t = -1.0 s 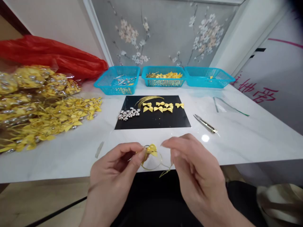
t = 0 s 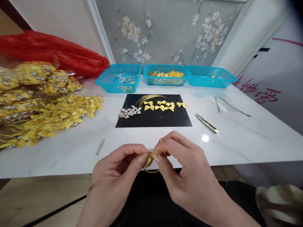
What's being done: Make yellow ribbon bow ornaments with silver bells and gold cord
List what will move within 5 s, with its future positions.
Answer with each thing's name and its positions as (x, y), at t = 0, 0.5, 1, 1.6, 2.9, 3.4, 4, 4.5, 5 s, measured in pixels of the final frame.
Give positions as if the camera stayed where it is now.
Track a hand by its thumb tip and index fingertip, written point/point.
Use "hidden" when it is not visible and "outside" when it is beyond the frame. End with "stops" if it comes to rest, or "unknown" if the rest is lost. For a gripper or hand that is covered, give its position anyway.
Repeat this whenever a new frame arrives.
yellow ribbon bow with silver bell and gold cord: (149, 158) (148, 155) (153, 152) (147, 150) (146, 154) (146, 156) (146, 155) (145, 155) (144, 151)
left hand: (144, 153)/(145, 151) (150, 157)/(149, 154) (152, 152)/(144, 144) (146, 150)/(137, 144) (148, 156)/(141, 152) (148, 156)/(142, 151) (148, 155)/(142, 151) (150, 157)/(142, 153) (147, 152)/(138, 150)
right hand: (160, 155)/(155, 165) (161, 156)/(157, 166) (176, 147)/(163, 144) (170, 158)/(153, 156) (168, 152)/(151, 155) (170, 151)/(153, 161) (170, 150)/(154, 160) (167, 149)/(153, 159) (168, 150)/(158, 144)

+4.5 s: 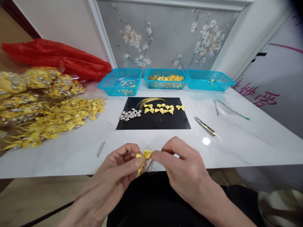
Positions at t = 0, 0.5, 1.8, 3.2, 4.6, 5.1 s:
yellow ribbon bow with silver bell and gold cord: (144, 156) (143, 152) (128, 151) (118, 143) (110, 137) (104, 126)
left hand: (149, 158)/(141, 155) (146, 154)/(137, 152) (127, 154)/(121, 153) (117, 149)/(107, 153) (108, 139)/(102, 144) (103, 130)/(96, 134)
right hand: (165, 151)/(151, 161) (166, 152)/(156, 146) (157, 165)/(149, 167) (135, 172)/(122, 195) unknown

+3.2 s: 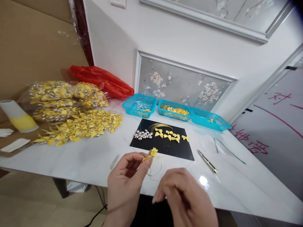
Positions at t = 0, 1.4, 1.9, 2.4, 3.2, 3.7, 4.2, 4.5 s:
yellow ribbon bow with silver bell and gold cord: (151, 154) (143, 148) (144, 139) (158, 163) (167, 182) (168, 184) stops
left hand: (150, 159)/(142, 160) (142, 150)/(136, 152) (143, 142)/(137, 143) (159, 163)/(154, 160) (167, 178)/(165, 177) (156, 184)/(159, 178) (159, 185)/(165, 186) (159, 186)/(165, 186)

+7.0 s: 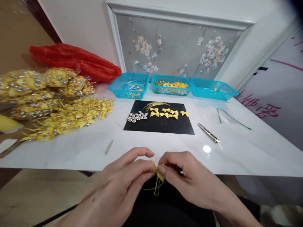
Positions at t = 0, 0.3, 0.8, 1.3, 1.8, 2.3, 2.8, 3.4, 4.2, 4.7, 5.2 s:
yellow ribbon bow with silver bell and gold cord: (157, 170) (158, 170) (157, 168) (157, 171) (157, 171) (155, 168) (153, 169) (156, 168) (152, 162) (154, 157) (154, 156)
left hand: (146, 170)/(156, 173) (145, 171)/(155, 170) (140, 173)/(153, 168) (147, 168)/(152, 179) (153, 172)/(156, 186) (153, 167)/(153, 178) (153, 167)/(152, 170) (159, 168)/(155, 163) (154, 159)/(147, 155) (156, 159)/(150, 152) (155, 155)/(156, 153)
right hand: (161, 168)/(165, 180) (162, 167)/(165, 178) (161, 167)/(166, 180) (162, 169)/(166, 181) (161, 169)/(168, 183) (158, 165)/(165, 178) (159, 170)/(165, 180) (158, 169)/(160, 175) (166, 167)/(157, 169) (167, 167)/(157, 169) (166, 166)/(155, 169)

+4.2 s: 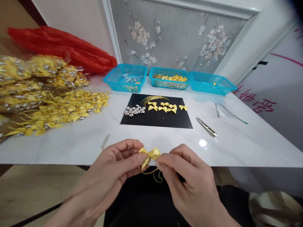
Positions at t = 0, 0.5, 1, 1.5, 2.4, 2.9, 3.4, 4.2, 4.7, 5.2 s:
yellow ribbon bow with silver bell and gold cord: (149, 156) (152, 151) (152, 150) (152, 149) (153, 155) (152, 161) (153, 166) (153, 164) (151, 161) (148, 156)
left hand: (151, 153)/(145, 149) (154, 153)/(147, 146) (153, 149)/(153, 147) (154, 150)/(154, 149) (160, 157)/(157, 152) (156, 160)/(149, 156) (156, 161)/(150, 163) (155, 163)/(154, 169) (153, 159)/(149, 161) (151, 156)/(147, 157)
right hand: (164, 161)/(155, 163) (165, 161)/(154, 163) (164, 160)/(153, 163) (164, 157)/(154, 162) (161, 157)/(154, 165) (162, 161)/(160, 170) (158, 167)/(161, 166) (160, 160)/(157, 159) (166, 155)/(163, 157) (161, 163)/(148, 168)

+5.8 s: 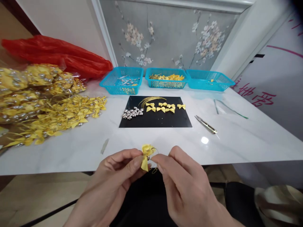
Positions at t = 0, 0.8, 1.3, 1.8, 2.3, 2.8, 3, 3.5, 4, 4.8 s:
yellow ribbon bow with silver bell and gold cord: (147, 156) (148, 158) (148, 158) (149, 159) (148, 158) (149, 159) (147, 160) (147, 159) (147, 160) (148, 163)
left hand: (146, 157)/(141, 153) (146, 159)/(142, 157) (147, 160)/(143, 157) (148, 162)/(143, 158) (145, 161)/(141, 158) (148, 161)/(146, 161) (146, 163)/(144, 164) (148, 161)/(146, 163) (150, 164)/(145, 163) (150, 163)/(146, 168)
right hand: (167, 168)/(151, 161) (166, 168)/(151, 167) (165, 164)/(151, 162) (165, 161)/(152, 162) (162, 164)/(151, 163) (165, 162)/(152, 164) (164, 161)/(151, 164) (165, 159)/(151, 162) (166, 157)/(151, 161) (168, 159)/(152, 164)

